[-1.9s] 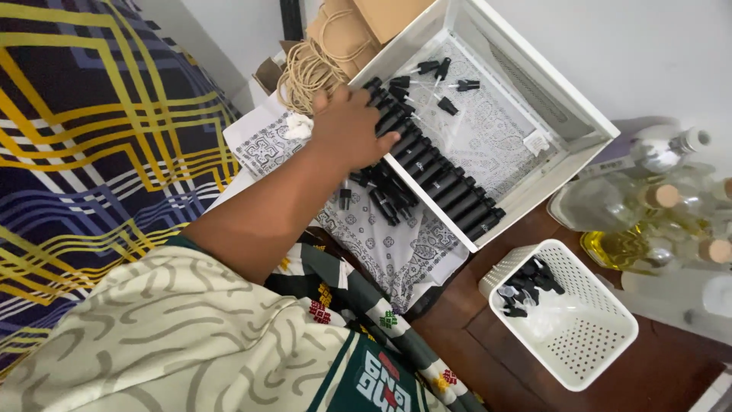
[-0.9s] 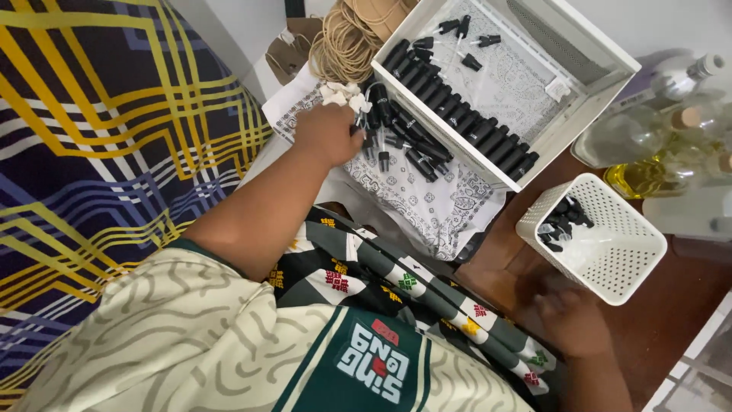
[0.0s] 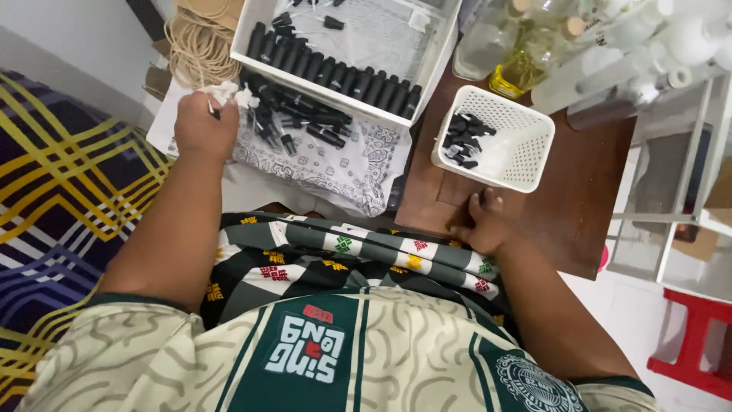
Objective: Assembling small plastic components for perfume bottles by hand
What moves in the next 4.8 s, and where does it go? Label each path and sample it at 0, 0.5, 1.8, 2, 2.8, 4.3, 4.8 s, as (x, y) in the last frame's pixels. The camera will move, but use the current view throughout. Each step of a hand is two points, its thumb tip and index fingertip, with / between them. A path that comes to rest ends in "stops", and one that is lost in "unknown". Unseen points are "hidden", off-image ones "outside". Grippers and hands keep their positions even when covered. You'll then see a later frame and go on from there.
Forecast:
black spray pump head: (215, 112) hidden (404, 199) (419, 226) hidden hidden hidden
crumpled white tissue: (217, 94) hidden (459, 205) (462, 224) (433, 237) (460, 255) (519, 227)
thin translucent dip tube: (209, 103) hidden (418, 152) (443, 180) (457, 215) (491, 230) (467, 246)
left hand: (229, 103)/(218, 113) (226, 103)/(224, 94) (441, 206)/(421, 198) (449, 233)/(433, 222) (429, 232)/(428, 228) (450, 255)/(449, 248) (441, 258)/(448, 258)
right hand: (451, 228)/(474, 195) (457, 224)/(474, 195) (443, 216)/(438, 198) (451, 228)/(449, 216) (433, 240)/(438, 233) (455, 257)/(450, 249) (509, 220)/(504, 211)

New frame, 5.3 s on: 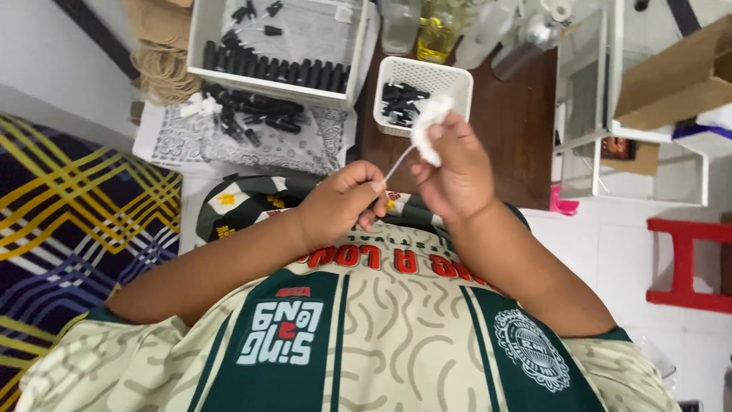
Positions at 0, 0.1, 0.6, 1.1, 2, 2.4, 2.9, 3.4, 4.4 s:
crumpled white tissue: (429, 126) (450, 115) (375, 164) (413, 144) (390, 163) (380, 158) (380, 174) (446, 105) (412, 167)
thin translucent dip tube: (400, 161) (404, 152) (397, 138) (391, 174) (418, 149) (408, 147) (411, 156) (371, 135) (371, 126)
left hand: (379, 183)/(384, 185) (376, 180)/(380, 182) (371, 175)/(372, 180) (371, 194)/(376, 194) (366, 185)/(370, 187) (364, 175)/(369, 178) (364, 188)/(373, 186) (355, 152)/(358, 155) (361, 137)/(376, 128)
right hand: (428, 126)/(433, 121) (447, 116)/(449, 113) (373, 173)/(373, 167) (408, 148)/(414, 149) (378, 169)/(379, 152) (406, 153)/(379, 155) (382, 173)/(388, 163) (449, 105)/(455, 101) (408, 140)/(398, 136)

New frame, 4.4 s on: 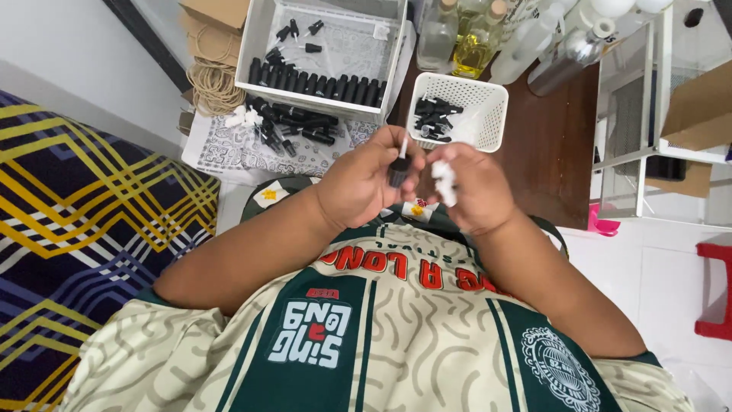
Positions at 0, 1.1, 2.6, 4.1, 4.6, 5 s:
black spray pump head: (398, 172) hidden (407, 152) hidden hidden hidden
crumpled white tissue: (444, 182) (432, 182) (425, 177) (463, 140) (424, 176) (477, 140)
thin translucent dip tube: (405, 142) (368, 137) (379, 104) (425, 140) (445, 152) (432, 169)
left hand: (395, 152)/(409, 144) (383, 135)/(397, 146) (395, 142)/(412, 132) (405, 168)/(410, 188) (412, 183)/(414, 201) (408, 186)/(411, 202)
right hand: (441, 156)/(430, 152) (409, 174)/(412, 186) (425, 169)/(426, 162) (471, 137)/(468, 134) (424, 166)/(424, 158) (485, 130)/(490, 129)

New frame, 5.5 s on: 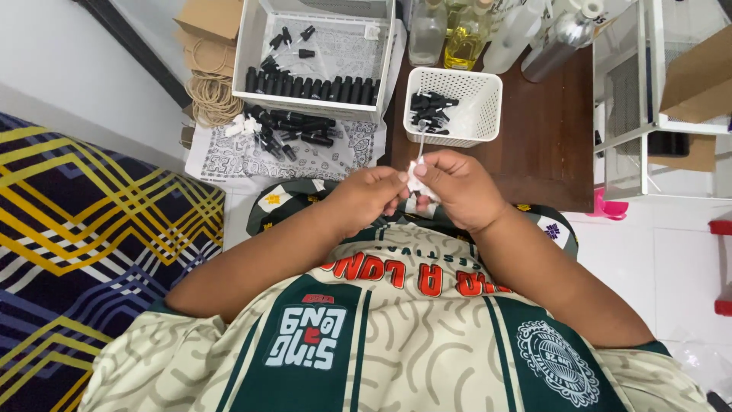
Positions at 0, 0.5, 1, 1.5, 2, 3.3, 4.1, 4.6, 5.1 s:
black spray pump head: hidden hidden (377, 181) (393, 176) (391, 182) (383, 200) (342, 216) (354, 213) (376, 206)
crumpled white tissue: (419, 181) (495, 120) (475, 135) (419, 142) (401, 177) (404, 199) (359, 211) (370, 206) (396, 197)
thin translucent dip tube: (422, 143) (524, 84) hidden hidden hidden hidden hidden hidden hidden
left hand: (401, 172)/(406, 193) (398, 188)/(397, 209) (377, 188)/(391, 179) (401, 181)/(397, 171) (390, 179)/(391, 187) (394, 199)/(394, 201) (347, 216)/(352, 206) (356, 217)/(356, 202) (377, 210)/(376, 198)
right hand: (411, 170)/(412, 165) (495, 105)/(487, 109) (474, 117)/(477, 124) (429, 153)/(417, 129) (406, 191)/(401, 168) (407, 202)/(403, 191) (363, 213)/(361, 202) (371, 208)/(370, 196) (397, 199)/(397, 187)

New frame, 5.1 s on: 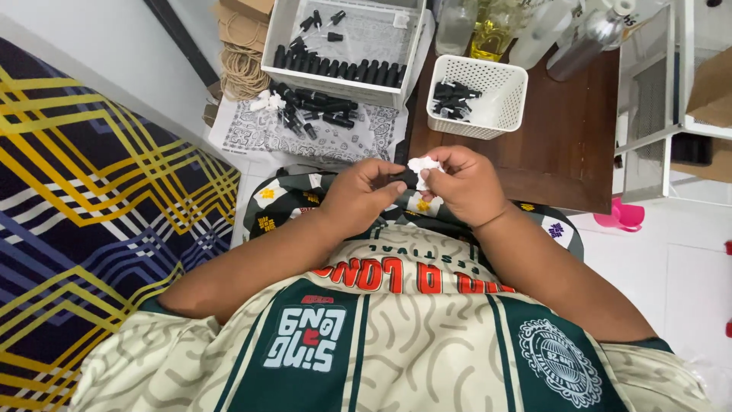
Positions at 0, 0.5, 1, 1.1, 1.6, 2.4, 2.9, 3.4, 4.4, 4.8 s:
black spray pump head: (403, 179) (414, 180) (430, 181) (433, 182) (446, 178) (427, 180) (425, 182) (400, 177) (403, 172) (407, 174)
crumpled white tissue: (423, 171) (434, 172) (455, 174) (457, 176) (468, 173) (442, 172) (439, 173) (421, 169) (425, 171) (428, 171)
left hand: (404, 181)/(402, 172) (417, 184)/(416, 169) (439, 188)/(438, 170) (437, 189)/(438, 171) (445, 183)/(450, 172) (423, 178)/(425, 181) (419, 176)/(421, 184) (404, 177)/(403, 179) (409, 176)/(406, 169) (409, 174)/(408, 168)
right hand: (424, 172)/(425, 161) (434, 174)/(434, 161) (453, 176)/(455, 164) (456, 178)/(458, 166) (467, 176)/(469, 164) (442, 174)/(442, 163) (438, 175)/(439, 163) (421, 172)/(422, 161) (426, 174)/(428, 162) (430, 176)/(431, 163)

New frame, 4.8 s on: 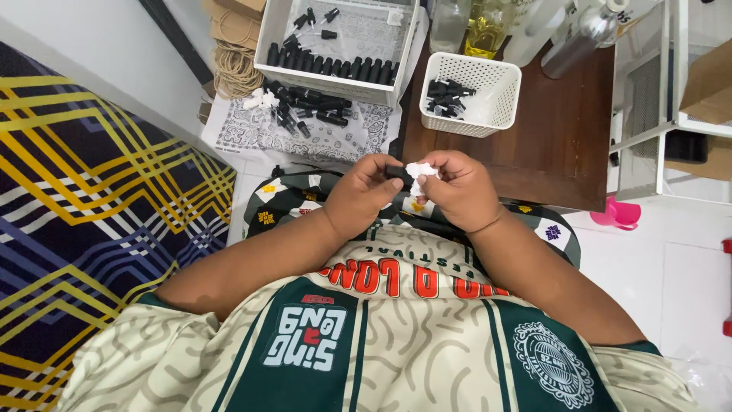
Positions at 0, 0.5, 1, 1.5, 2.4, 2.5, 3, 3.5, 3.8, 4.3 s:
black spray pump head: (398, 175) (393, 172) (394, 171) (389, 171) (389, 173) (389, 174) (385, 175) stops
crumpled white tissue: (420, 173) (417, 175) (419, 177) (411, 181) stops
left hand: (400, 176)/(400, 169) (403, 171)/(404, 186) (406, 173)/(400, 168) (407, 176)/(395, 160) (398, 180)/(390, 164) (398, 181)/(391, 165) (401, 181)/(388, 167) (396, 174)/(384, 167) (395, 170)/(382, 166) (390, 174)/(389, 170)
right hand: (421, 177)/(423, 164) (417, 175)/(419, 163) (418, 179)/(415, 166) (409, 182)/(404, 172) (406, 183)/(403, 177) (406, 184)/(401, 180) (404, 189)/(402, 179) (398, 193)/(402, 170) (400, 190)/(396, 172) (406, 186)/(402, 174)

